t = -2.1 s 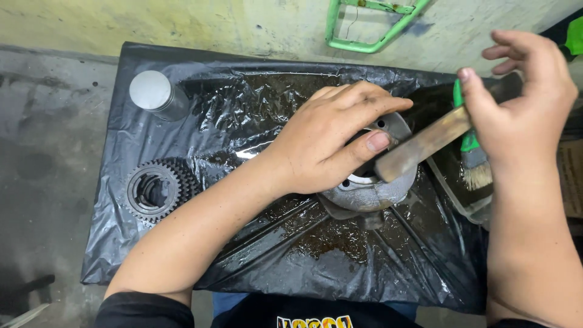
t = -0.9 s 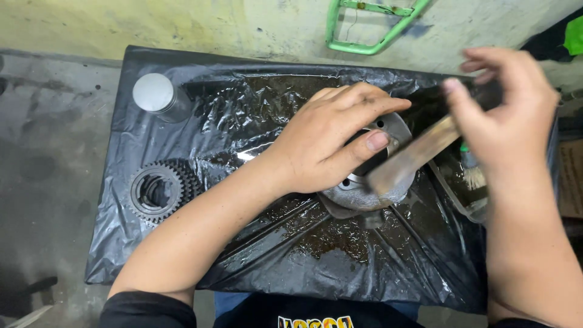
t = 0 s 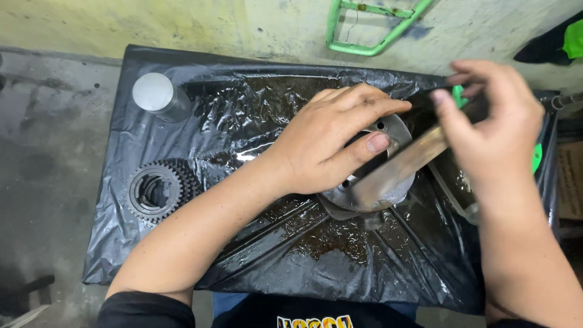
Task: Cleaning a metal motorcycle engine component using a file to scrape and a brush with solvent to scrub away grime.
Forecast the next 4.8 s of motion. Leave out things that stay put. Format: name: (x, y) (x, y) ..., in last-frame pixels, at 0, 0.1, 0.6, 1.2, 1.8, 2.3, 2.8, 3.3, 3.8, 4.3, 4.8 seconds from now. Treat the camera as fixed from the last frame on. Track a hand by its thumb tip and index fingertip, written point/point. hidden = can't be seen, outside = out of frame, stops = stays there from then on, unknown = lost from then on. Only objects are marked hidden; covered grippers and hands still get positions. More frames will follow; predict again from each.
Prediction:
wooden wire brush: (421, 151) (396, 182) (429, 145) (441, 137) (449, 128) (405, 175) (383, 200) (411, 162) (433, 146) (414, 167) (383, 197)
left hand: (383, 138)/(409, 106) (384, 138)/(410, 104) (383, 139)/(411, 105) (385, 137)/(410, 105) (385, 137)/(410, 107) (386, 141)/(408, 107) (387, 139)/(407, 108) (388, 141)/(409, 106) (388, 140)/(407, 108) (392, 143)/(407, 107) (394, 146)/(411, 108)
right hand: (440, 94)/(455, 67) (408, 116)/(422, 86) (450, 88)/(473, 57) (461, 83)/(484, 52) (466, 76)/(510, 33) (411, 116)/(423, 83) (393, 140)/(403, 104) (426, 102)/(438, 78) (446, 89)/(464, 68) (424, 105)/(437, 83) (396, 135)/(407, 110)

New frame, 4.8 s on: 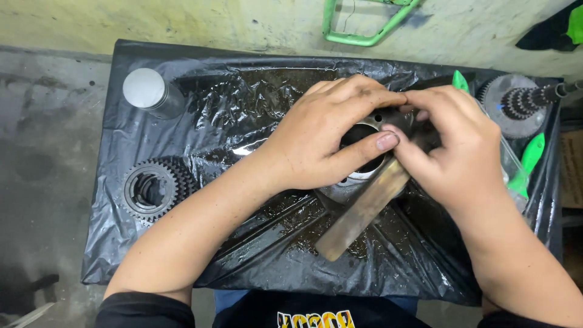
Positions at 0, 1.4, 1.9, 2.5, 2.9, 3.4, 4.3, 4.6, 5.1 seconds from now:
wooden wire brush: (381, 191) (398, 180) (393, 177) (396, 169) (431, 135) (408, 163) (434, 134) (381, 192) (404, 164)
right hand: (393, 127)/(404, 101) (396, 119)/(413, 79) (400, 114)/(418, 76) (406, 105)/(426, 68) (444, 74)/(471, 41) (413, 101)/(432, 68) (447, 77)/(472, 47) (384, 128)/(398, 92) (413, 106)/(434, 65)

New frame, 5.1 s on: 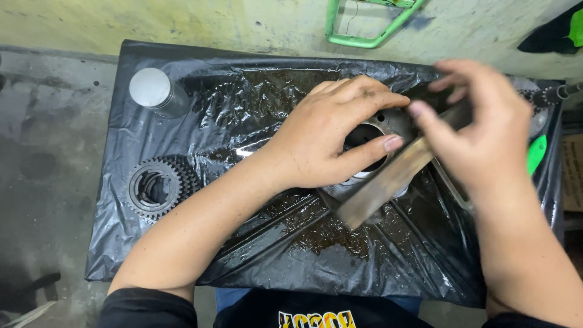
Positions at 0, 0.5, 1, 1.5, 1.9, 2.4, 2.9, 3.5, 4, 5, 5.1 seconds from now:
wooden wire brush: (407, 164) (441, 134) (408, 170) (385, 193) (410, 162) (434, 144) (406, 168) (411, 163) (406, 170) (414, 161) (400, 176)
right hand: (417, 106)/(438, 67) (451, 78)/(482, 44) (410, 114)/(435, 69) (392, 130)/(405, 91) (422, 104)/(451, 61) (448, 87)/(482, 46) (415, 110)/(436, 69) (418, 108)/(440, 66) (414, 112)/(435, 68) (424, 99)/(440, 72) (411, 108)/(424, 81)

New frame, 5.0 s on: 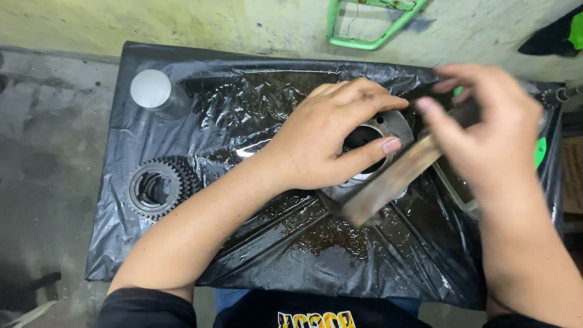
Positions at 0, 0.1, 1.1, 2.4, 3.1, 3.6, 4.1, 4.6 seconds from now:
wooden wire brush: (414, 162) (400, 177) (426, 147) (393, 182) (398, 177) (394, 177) (415, 157) (438, 136)
left hand: (393, 144)/(406, 102) (396, 144)/(407, 103) (388, 127)/(408, 99) stops
right hand: (424, 101)/(439, 74) (411, 110)/(424, 83) (443, 84)/(455, 72) (396, 116)/(408, 93) (402, 112)/(415, 92) (403, 112)/(414, 95) (430, 94)/(444, 80) (463, 74)/(477, 57)

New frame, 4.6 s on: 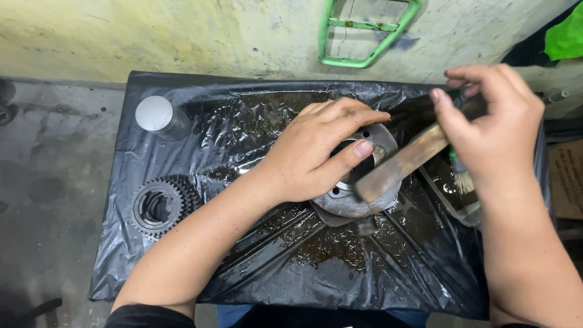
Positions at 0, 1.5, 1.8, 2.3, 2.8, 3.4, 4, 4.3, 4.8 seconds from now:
wooden wire brush: (422, 149) (376, 198) (426, 142) (400, 170) (368, 205) (367, 201) (373, 194) (433, 141) (373, 197)
right hand: (439, 91)/(450, 77) (381, 135)/(389, 111) (443, 87)/(458, 63) (407, 112)/(420, 83) (376, 144)/(385, 112) (376, 140)/(389, 108) (383, 134)/(402, 98) (442, 90)/(479, 57) (381, 137)/(397, 105)

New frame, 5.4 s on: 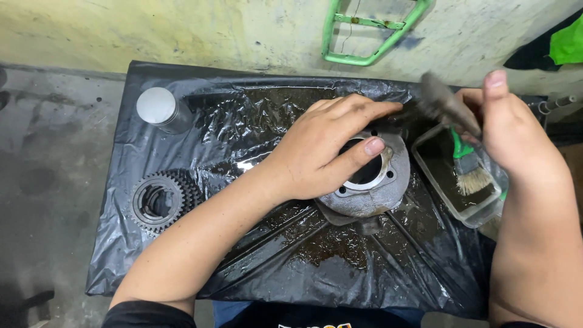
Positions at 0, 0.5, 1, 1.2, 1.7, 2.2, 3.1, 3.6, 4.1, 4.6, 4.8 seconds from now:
wooden wire brush: (454, 109) (428, 72) (426, 90) (382, 97) (314, 39) (241, 63) (245, 137) (214, 159) (208, 199) (204, 211) (207, 211)
green-handled paintbrush with pale bristles: (462, 149) (462, 149) (462, 149) (462, 149) (462, 149) (460, 147) (491, 152) (530, 150) (516, 153) stops
left hand: (378, 142)/(398, 106) (388, 147)/(399, 102) (411, 171)/(417, 122) (402, 153)/(418, 130) (329, 92)/(348, 48) (261, 122)/(258, 82) (267, 158)/(264, 160) (257, 166)/(254, 174) (263, 183)/(257, 194) stops
right hand: (495, 71)/(447, 127) (443, 119)/(415, 108) (442, 168)/(399, 150) (434, 169)/(409, 141) (525, 80)/(542, 55) (437, 114)/(457, 108) (482, 146)/(484, 149) (559, 148)/(538, 149) (538, 146)/(524, 149) (533, 143)/(523, 152) (543, 143)/(532, 150)

